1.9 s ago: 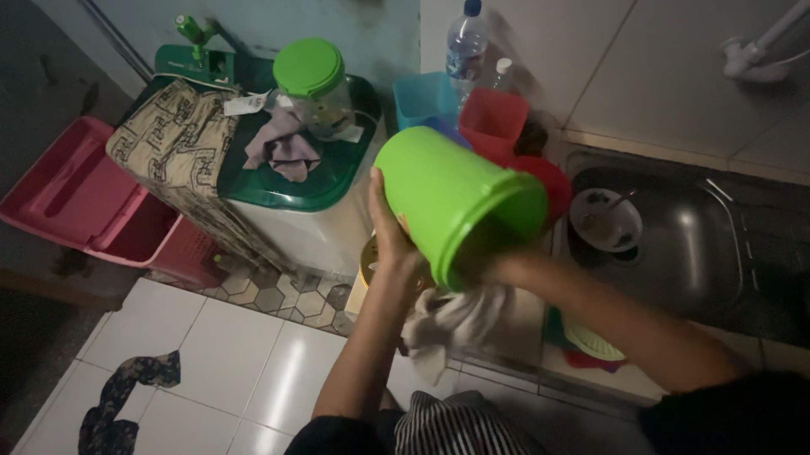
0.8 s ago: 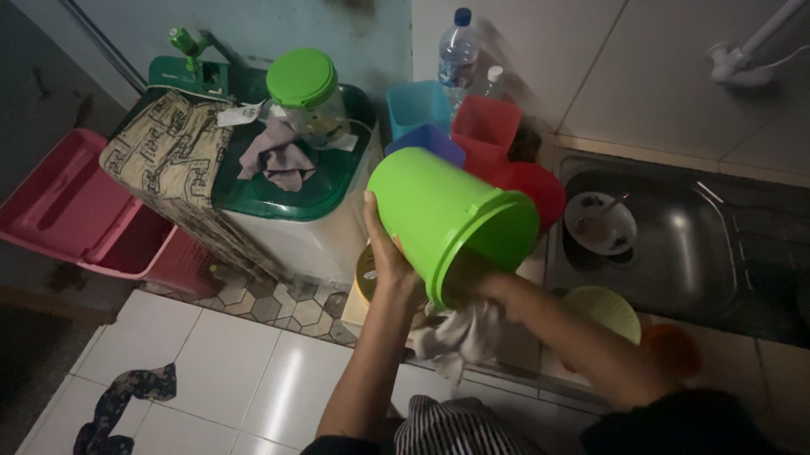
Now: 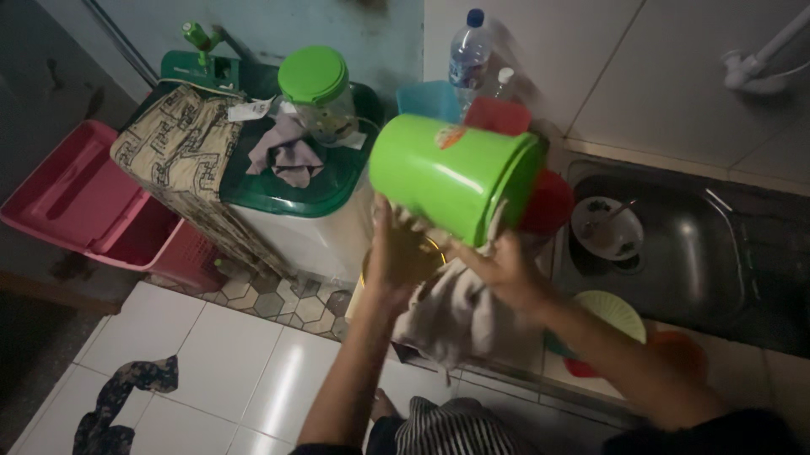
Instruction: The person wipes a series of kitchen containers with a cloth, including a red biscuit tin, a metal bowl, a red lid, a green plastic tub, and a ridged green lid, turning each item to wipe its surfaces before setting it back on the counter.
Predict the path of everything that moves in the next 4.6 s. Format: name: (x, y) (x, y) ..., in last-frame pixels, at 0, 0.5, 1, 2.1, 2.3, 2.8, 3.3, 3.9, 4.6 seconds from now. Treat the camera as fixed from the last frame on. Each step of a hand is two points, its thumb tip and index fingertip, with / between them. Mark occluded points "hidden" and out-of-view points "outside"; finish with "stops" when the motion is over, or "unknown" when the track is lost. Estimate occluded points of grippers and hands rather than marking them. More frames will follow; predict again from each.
bright green plastic tub: (453, 177) (432, 207) (437, 214) (430, 201) (437, 186) (433, 217) (437, 226) (418, 218) (409, 217)
off-white wiping cloth: (448, 308) (428, 329) (445, 342) (432, 327) (430, 322) (442, 337) (456, 339) (446, 337) (440, 334)
left hand: (377, 201)/(425, 197) (362, 206)/(415, 184) (376, 214)/(424, 195) (360, 197)/(403, 207) (371, 208)/(412, 203) (372, 214)/(419, 197) (381, 220)/(430, 207) (372, 215)/(412, 205) (362, 212)/(399, 202)
right hand: (457, 251)/(454, 240) (460, 282)/(455, 271) (430, 287)/(425, 282) (439, 278)/(435, 263) (438, 273)/(439, 267) (426, 265)/(419, 253) (420, 250)/(405, 240) (417, 292)/(410, 278) (409, 294)/(407, 284)

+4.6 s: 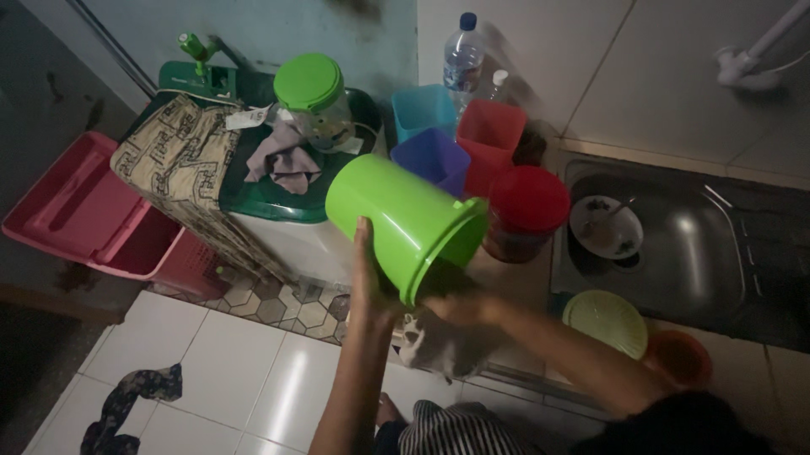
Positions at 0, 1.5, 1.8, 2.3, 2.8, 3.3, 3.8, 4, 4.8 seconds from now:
bright green plastic tub: (405, 226) (432, 228) (403, 223) (393, 242) (492, 282) (494, 273) (492, 272) (468, 263) (478, 274)
off-white wiping cloth: (440, 341) (456, 343) (437, 345) (515, 257) (509, 237) (524, 265) (508, 294) (570, 260) (527, 237)
left hand: (358, 223)/(394, 211) (375, 234)/(413, 220) (345, 227)/(391, 209) (386, 268)/(361, 242) (493, 340)/(436, 260) (498, 334)/(449, 248) (497, 331)/(443, 245) (489, 307)/(424, 237) (489, 301)/(433, 252)
right hand: (409, 303)/(406, 293) (410, 276)/(407, 273) (417, 288)/(419, 279) (569, 227)/(552, 221) (507, 241)/(513, 230) (529, 289)/(534, 275) (522, 314)/(519, 292) (605, 262)/(590, 254) (520, 248)/(520, 205)

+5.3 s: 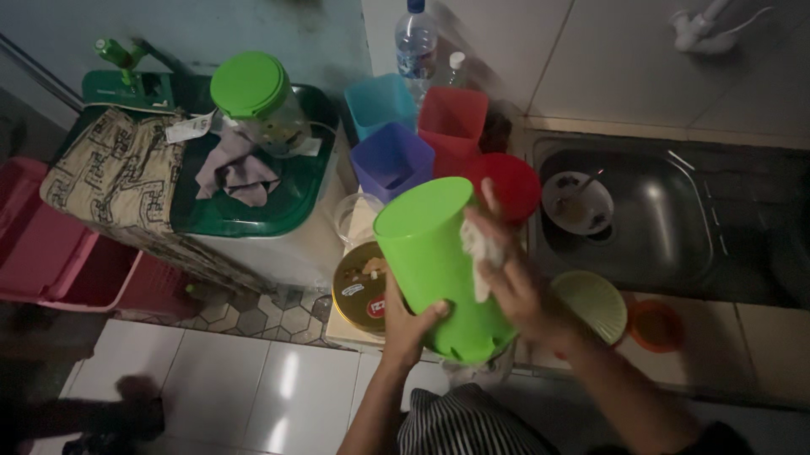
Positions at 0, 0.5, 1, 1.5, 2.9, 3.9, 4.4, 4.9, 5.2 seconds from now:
bright green plastic tub: (443, 268) (455, 287) (472, 281) (485, 226) (506, 233) (510, 223) (506, 238) (492, 248) (476, 234)
off-white wiping cloth: (485, 253) (505, 232) (526, 260) (502, 336) (580, 245) (506, 345) (504, 343) (575, 248) (514, 346)
left hand: (444, 304)/(412, 252) (388, 298)/(435, 274) (398, 291)/(449, 275) (417, 228)/(474, 210) (509, 263)/(470, 217) (505, 270)/(465, 225) (504, 279)/(462, 219) (456, 272)/(474, 237) (422, 251)/(468, 236)
right hand: (481, 255)/(469, 209) (517, 243)/(498, 228) (527, 270)/(503, 220) (565, 249)/(535, 229) (562, 254)/(584, 226) (479, 274)/(459, 247) (494, 270)/(485, 259) (582, 258)/(569, 229) (554, 266)/(569, 227)

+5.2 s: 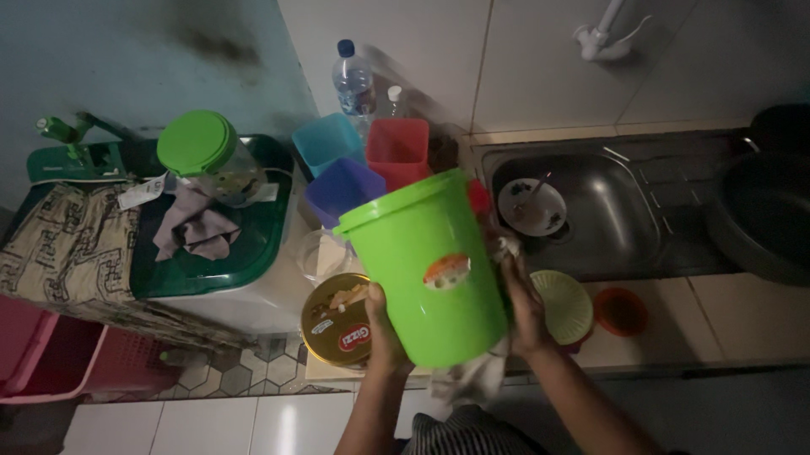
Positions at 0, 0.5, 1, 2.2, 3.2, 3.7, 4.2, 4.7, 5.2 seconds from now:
bright green plastic tub: (424, 268) (394, 229) (413, 256) (390, 252) (432, 307) (458, 292) (453, 298) (448, 301) (440, 297)
off-white wiping cloth: (478, 372) (447, 289) (450, 298) (454, 333) (470, 377) (476, 391) (503, 400) (514, 397) (535, 397)
left hand: (371, 294)/(419, 270) (413, 269)/(373, 249) (373, 276)/(421, 253) (336, 279)/(396, 245) (398, 358)/(408, 314) (472, 356)/(437, 310) (469, 349)/(422, 313) (468, 355)/(437, 329) (514, 429)/(512, 390)
right hand: (502, 286)/(510, 246) (432, 303)/(430, 276) (453, 302)/(456, 284) (464, 285)/(465, 274) (503, 302)/(493, 291) (500, 363)/(475, 362) (537, 368)/(515, 365) (539, 365)/(521, 368) (567, 361)/(545, 357)

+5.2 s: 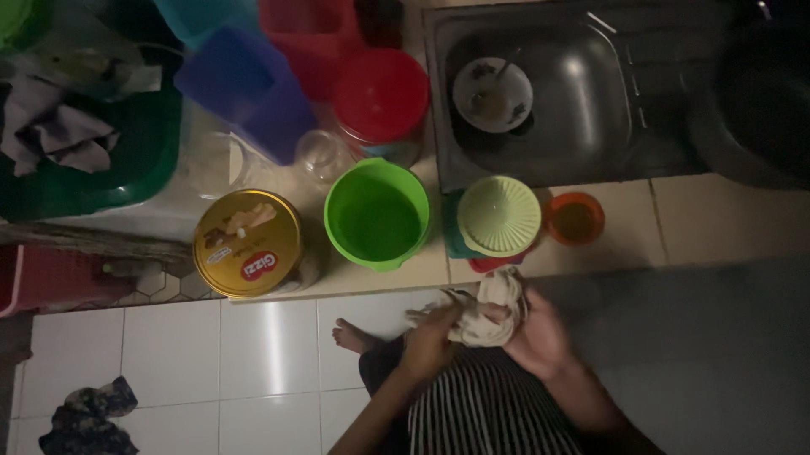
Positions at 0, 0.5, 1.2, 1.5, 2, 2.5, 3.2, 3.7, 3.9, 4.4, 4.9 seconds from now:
off-white wiping cloth: (485, 312) (501, 289) (513, 287) (511, 291) (522, 250) (485, 252) (453, 286) (448, 307) (458, 295) (458, 297) (499, 299)
ridged pale green lid: (500, 216) (500, 216) (504, 207) (505, 210) (510, 252) (472, 267) (474, 273) (457, 291) (417, 338) (415, 347) (400, 352)
left hand: (463, 340)/(463, 303) (480, 291)/(491, 257) (495, 238)/(469, 188) (486, 217)/(469, 196) (465, 265)/(479, 241) (417, 282)/(428, 245) (425, 307)/(424, 264) (423, 320)/(413, 270) (416, 324)/(407, 274) (411, 334)/(407, 283) (351, 345)/(356, 302)
right hand: (520, 277)/(496, 276) (512, 286)/(503, 269) (553, 263)/(520, 255) (554, 268)/(519, 262) (513, 280)/(512, 230) (464, 270)/(457, 228) (446, 299)/(433, 271) (448, 322)/(423, 301) (461, 304)/(430, 276) (452, 328)/(428, 293) (514, 303)/(492, 263)

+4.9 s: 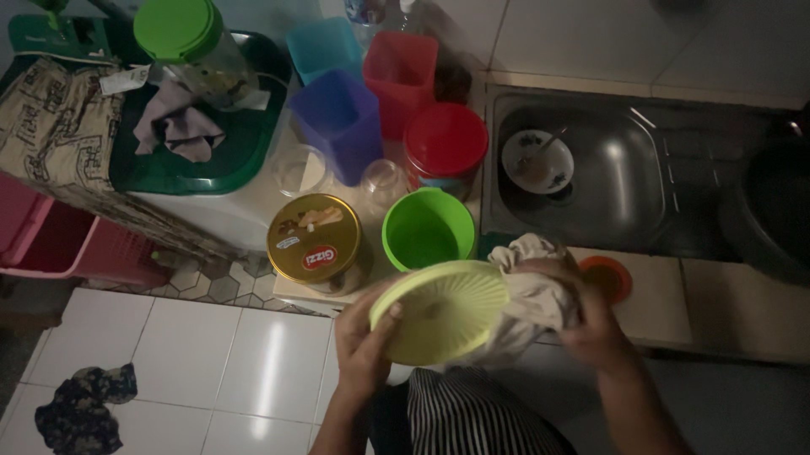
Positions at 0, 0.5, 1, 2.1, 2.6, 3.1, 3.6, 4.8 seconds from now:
off-white wiping cloth: (525, 301) (496, 320) (544, 319) (523, 311) (520, 312) (474, 286) (447, 291) (497, 320)
ridged pale green lid: (440, 312) (409, 275) (458, 301) (449, 316) (436, 284) (427, 260) (439, 242) (433, 271)
left hand: (396, 308)/(405, 279) (346, 286)/(357, 261) (404, 320)/(402, 285) (433, 313)/(440, 294) (392, 280)/(394, 266) (388, 269)/(399, 262) (386, 274)/(423, 265) (407, 309)/(380, 254)
right hand: (538, 307)/(524, 268) (516, 314)/(508, 277) (546, 299)/(545, 266) (526, 315)/(521, 271) (502, 314)/(523, 260) (485, 308)/(470, 264) (442, 321)/(439, 287) (482, 342)/(495, 302)

